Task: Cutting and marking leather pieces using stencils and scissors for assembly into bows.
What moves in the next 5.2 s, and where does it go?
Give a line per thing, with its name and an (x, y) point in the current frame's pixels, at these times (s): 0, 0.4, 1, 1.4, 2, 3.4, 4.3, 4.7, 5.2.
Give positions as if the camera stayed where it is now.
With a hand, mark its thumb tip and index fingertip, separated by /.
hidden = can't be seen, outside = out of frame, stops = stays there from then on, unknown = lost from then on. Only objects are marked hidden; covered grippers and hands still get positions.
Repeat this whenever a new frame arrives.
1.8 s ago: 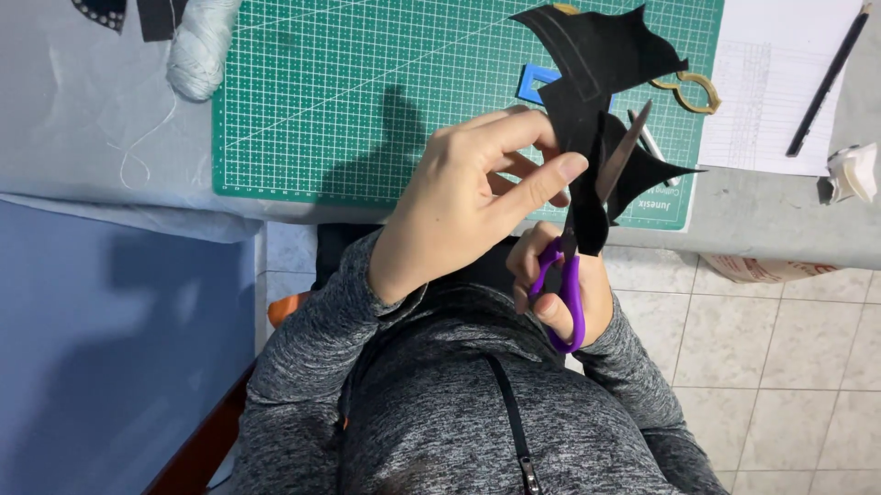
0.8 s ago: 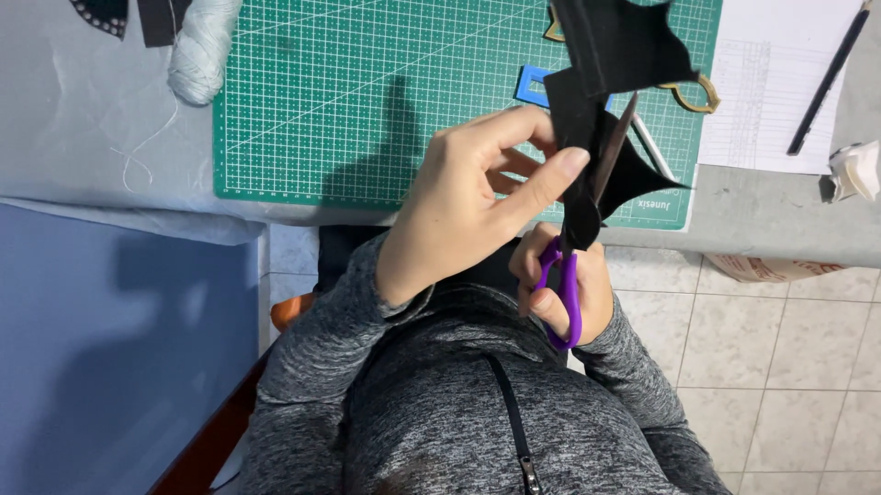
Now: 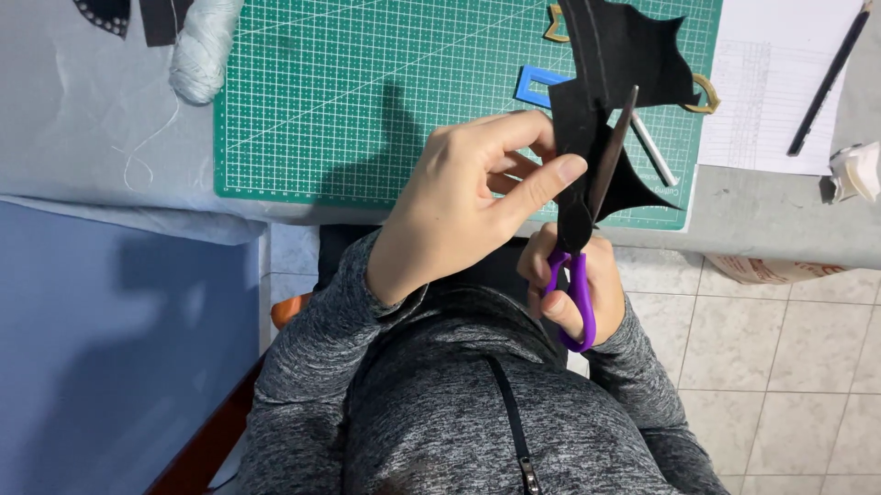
purple-handled scissors: (577, 247) (577, 242) (584, 240) (589, 239) (592, 235) (595, 235) (579, 236) (585, 229) (598, 230)
large jagged black leather piece: (606, 80) (611, 85) (624, 91) (636, 101) (640, 115) (636, 127) (643, 118) (654, 123) (646, 168)
left hand: (575, 173)/(555, 177) (575, 170)/(561, 171) (577, 180)/(556, 181) (574, 180)/(564, 180) (577, 184)/(569, 181) (570, 181)/(570, 178) (572, 180)/(569, 181) (578, 196)/(572, 185) (560, 175)/(558, 179)
right hand: (537, 300)/(547, 286) (536, 308)/(548, 291) (548, 306)/(556, 286) (548, 315)/(566, 294) (561, 313)/(569, 284) (552, 316)/(584, 296) (531, 298)/(539, 284) (538, 294)/(551, 282) (566, 313)/(584, 290)

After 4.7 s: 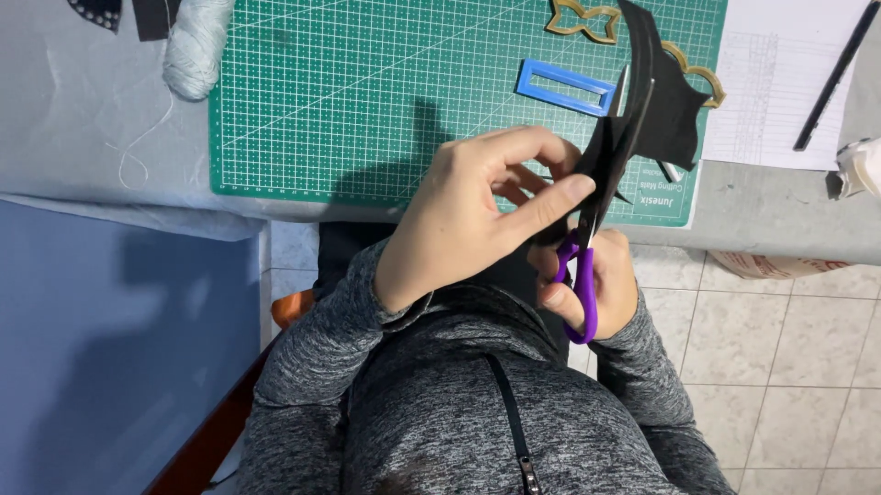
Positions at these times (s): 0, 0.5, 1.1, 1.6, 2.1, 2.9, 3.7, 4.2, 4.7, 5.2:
purple-handled scissors: (588, 226) (602, 227) (596, 226) (566, 214) (613, 153) (639, 167) (570, 216) (573, 219) stops
large jagged black leather piece: (661, 117) (653, 164) (622, 168) (557, 126) stops
bow-shaped black leather piece: hidden hidden hidden (486, 180) (548, 198) (567, 111) (589, 92) (594, 93) (585, 107) (581, 111)
left hand: (581, 192)/(576, 182) (563, 171)/(561, 176) (551, 172)/(550, 172) (509, 151)/(515, 161) (546, 184)/(541, 141) (554, 155)/(554, 147) (566, 155)/(565, 144) (568, 161)/(567, 154) (582, 178)/(577, 172) (577, 180)/(572, 170)
right hand: (540, 292)/(553, 280) (568, 311)/(587, 288) (571, 316)/(598, 293) (553, 261)/(571, 280) (561, 212)/(565, 198) (578, 224)/(573, 226) (518, 282)/(541, 261) (521, 284)/(546, 268) (532, 291)/(538, 271) (535, 294)/(536, 274)

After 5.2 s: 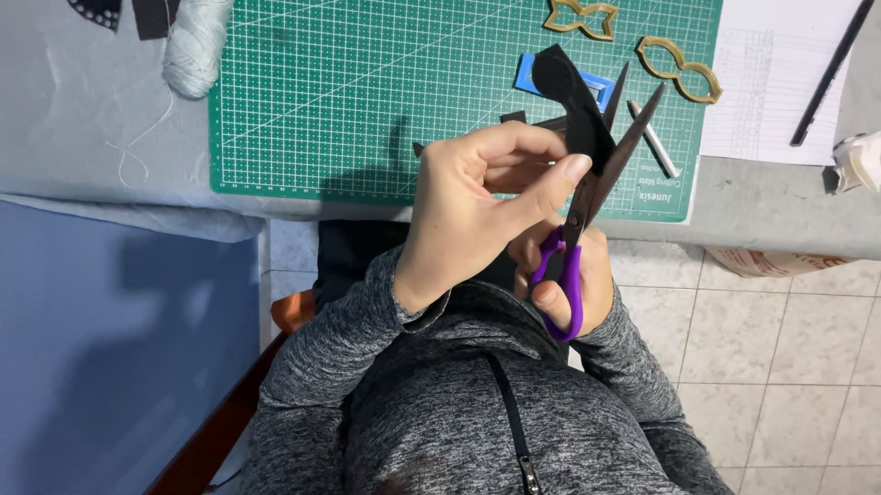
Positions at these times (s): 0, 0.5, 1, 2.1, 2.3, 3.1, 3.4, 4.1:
purple-handled scissors: (575, 223) (579, 227) (577, 229) (585, 232) (588, 232) (592, 233) (592, 236) (595, 229)
bow-shaped black leather piece: (580, 110) (578, 107) (579, 108) (591, 118) (602, 119) (597, 136) (592, 143) (599, 152)
left hand: (576, 179)/(571, 169) (572, 176)/(568, 165) (579, 161)/(553, 71) (582, 180)/(582, 53) (581, 181)/(583, 52) (575, 186)/(605, 52) (569, 188)/(595, 66) (567, 195)/(618, 64)
right hand: (535, 293)/(535, 273) (531, 299)/(548, 285) (523, 297)/(546, 283) (538, 307)/(561, 290) (537, 308)/(558, 291) (550, 313)/(569, 290) (545, 314)/(579, 295) (558, 311)/(580, 285)

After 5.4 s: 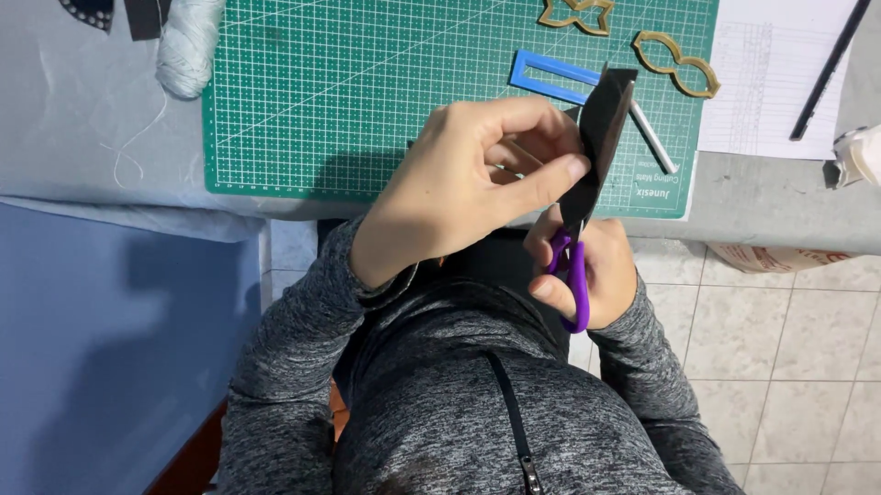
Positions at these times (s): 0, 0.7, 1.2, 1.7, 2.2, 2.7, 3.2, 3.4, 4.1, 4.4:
purple-handled scissors: (575, 227) (573, 232) (572, 229) (577, 225) (579, 218) (579, 227) (579, 228) (582, 230) (584, 222) (591, 215)
left hand: (570, 182)/(578, 167) (569, 183)/(577, 168) (572, 157)/(573, 140) (581, 169)/(580, 153) (589, 169)/(579, 158) (581, 166)/(577, 151) (586, 170)/(582, 163) (588, 170)/(584, 159) (578, 163)/(580, 144) (587, 173)/(591, 162)
right hand: (522, 288)/(544, 264) (523, 287)/(546, 272) (521, 290)/(544, 276) (525, 289)/(545, 269) (536, 288)/(528, 256) (534, 290)/(548, 277) (540, 291)/(546, 265) (545, 289)/(554, 270) (535, 298)/(556, 282) (543, 298)/(556, 272)

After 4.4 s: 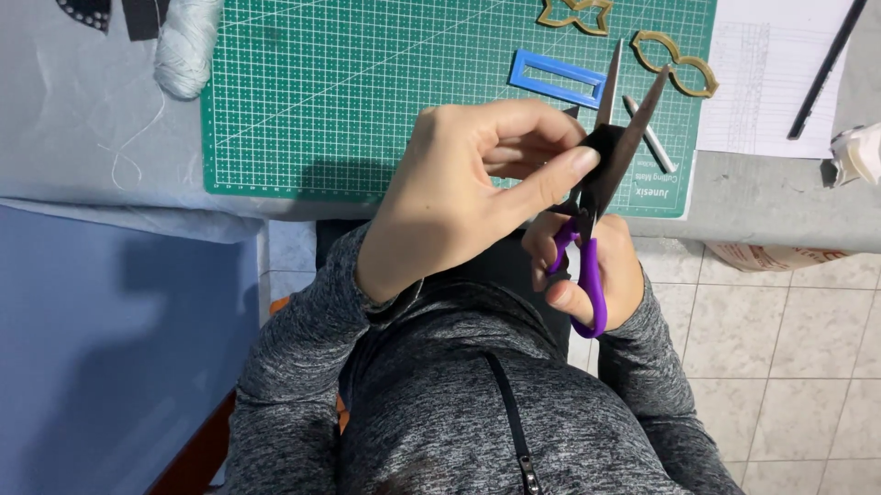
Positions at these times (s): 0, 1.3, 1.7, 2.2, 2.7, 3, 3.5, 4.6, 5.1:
purple-handled scissors: (589, 213) (608, 218) (610, 221) (601, 223) (567, 247) (549, 283) (632, 239) (670, 220) (651, 166)
large jagged black leather piece: (569, 114) (569, 114) (569, 114) (569, 114) (569, 114) (569, 114) (569, 114) (531, 142) (571, 121)
bow-shaped black leather piece: (596, 155) (596, 182) (595, 185) (591, 193) (567, 215) (542, 261) (429, 65) outside outside
left hand: (584, 171)/(589, 159) (591, 182)/(597, 170) (589, 184)/(595, 173) (582, 190)/(588, 175) (562, 210)/(563, 199) (532, 263)/(538, 250) (426, 44)/(437, 40) (520, 167)/(516, 98) (554, 150)/(549, 121)
right hand: (542, 296)/(555, 271) (567, 308)/(580, 276) (564, 310)/(597, 282) (550, 305)/(579, 284) (513, 309)/(536, 297) (502, 331)/(537, 327) (575, 271)/(577, 276) (607, 252)/(606, 258) (574, 195)/(584, 179)

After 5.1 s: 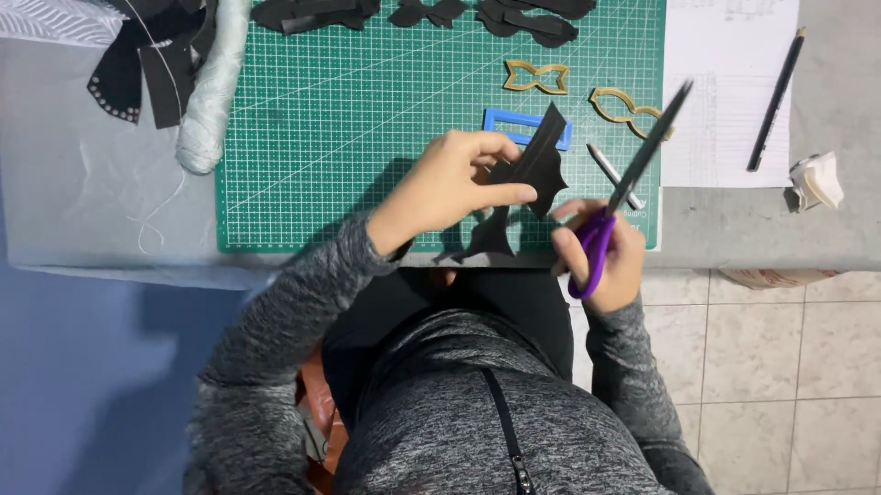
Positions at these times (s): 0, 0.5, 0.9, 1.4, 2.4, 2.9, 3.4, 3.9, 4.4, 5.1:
purple-handled scissors: (618, 201) (633, 165) (571, 258) (542, 272) (541, 273) (541, 272) (540, 273) (540, 272) (541, 252) (542, 260)
large jagged black leather piece: (534, 172) (552, 173) (538, 161) (542, 174) (537, 168) (534, 167) stops
left hand: (529, 194)/(523, 170) (518, 193)/(524, 190) (513, 176)/(520, 170) (522, 189)/(525, 186) (519, 192)/(522, 188) (522, 192)/(525, 188) (523, 198)/(522, 190) (523, 198)/(521, 190) (519, 183)/(518, 175) (524, 185)/(522, 177)
right hand: (553, 230)/(562, 216) (574, 194)/(585, 190) (529, 289)/(535, 284) (502, 291)/(507, 289) (501, 293)/(515, 301) (504, 291)/(526, 311) (502, 295)/(513, 291) (504, 293)/(523, 302) (503, 292)/(518, 295) (506, 283)/(520, 292)

